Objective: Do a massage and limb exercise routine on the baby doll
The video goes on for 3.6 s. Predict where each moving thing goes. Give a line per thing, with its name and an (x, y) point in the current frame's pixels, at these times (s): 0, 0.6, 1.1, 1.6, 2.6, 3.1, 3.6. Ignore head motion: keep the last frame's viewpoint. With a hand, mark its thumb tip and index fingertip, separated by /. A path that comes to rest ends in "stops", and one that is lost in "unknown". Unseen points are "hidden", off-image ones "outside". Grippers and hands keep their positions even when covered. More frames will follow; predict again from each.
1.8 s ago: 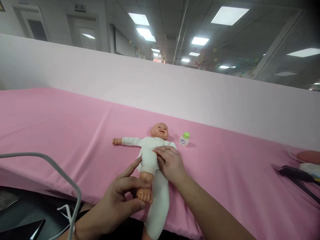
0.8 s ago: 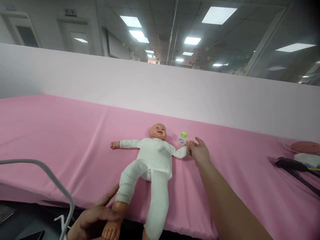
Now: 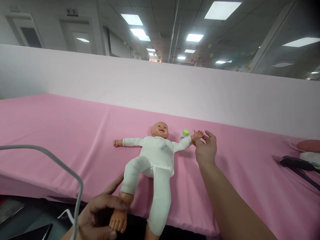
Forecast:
left hand: (110, 237)/(119, 209) (144, 186)/(148, 173) (111, 237)/(123, 205) outside/(115, 227) (123, 148)/(117, 146) (125, 140)/(120, 139) (149, 137)/(149, 134)
right hand: (195, 135)/(205, 132) (160, 154)/(155, 143) (185, 141)/(194, 131) (197, 151)/(201, 155) unknown

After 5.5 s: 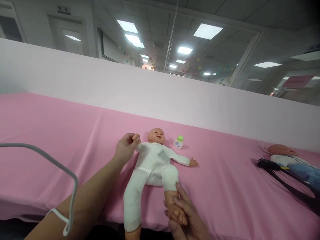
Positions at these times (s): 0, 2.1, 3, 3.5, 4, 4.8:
left hand: (139, 139)/(137, 138) (148, 148)/(148, 144) (140, 138)/(139, 138) (120, 137)/(121, 138) (145, 143)/(145, 140) (141, 141)/(141, 138)

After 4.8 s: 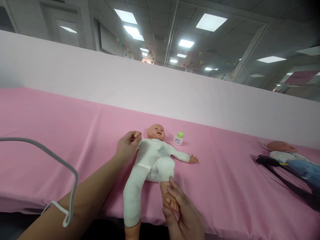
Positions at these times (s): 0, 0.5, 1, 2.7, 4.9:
left hand: (140, 137)/(140, 135) (118, 133)/(118, 135) (141, 136)/(140, 133) (125, 130)/(126, 132) (132, 133)/(132, 134)

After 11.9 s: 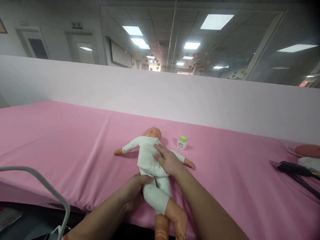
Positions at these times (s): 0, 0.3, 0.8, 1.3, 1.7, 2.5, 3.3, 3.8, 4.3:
left hand: (155, 179)/(160, 172) (149, 177)/(152, 179) (140, 181)/(140, 174) (137, 184)/(142, 166) (142, 192)/(150, 176) (148, 183)/(154, 173) (149, 159)/(152, 155) (148, 157)/(152, 155) (150, 153)/(154, 146)
right hand: (154, 154)/(155, 144) (154, 154)/(155, 144) (151, 157)/(154, 145) (155, 170)/(153, 156) (153, 190)/(148, 178) (150, 191)/(147, 166) (145, 182)/(153, 152) (140, 180)/(151, 150) unknown

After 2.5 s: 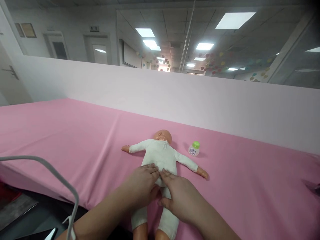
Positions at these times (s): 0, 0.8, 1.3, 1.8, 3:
left hand: (160, 192)/(167, 181) (162, 165)/(164, 160) (161, 163)/(164, 160) (161, 158)/(165, 151) (165, 148)/(166, 138)
right hand: (162, 201)/(158, 172) (157, 191)/(165, 157) (152, 188)/(162, 155) unknown

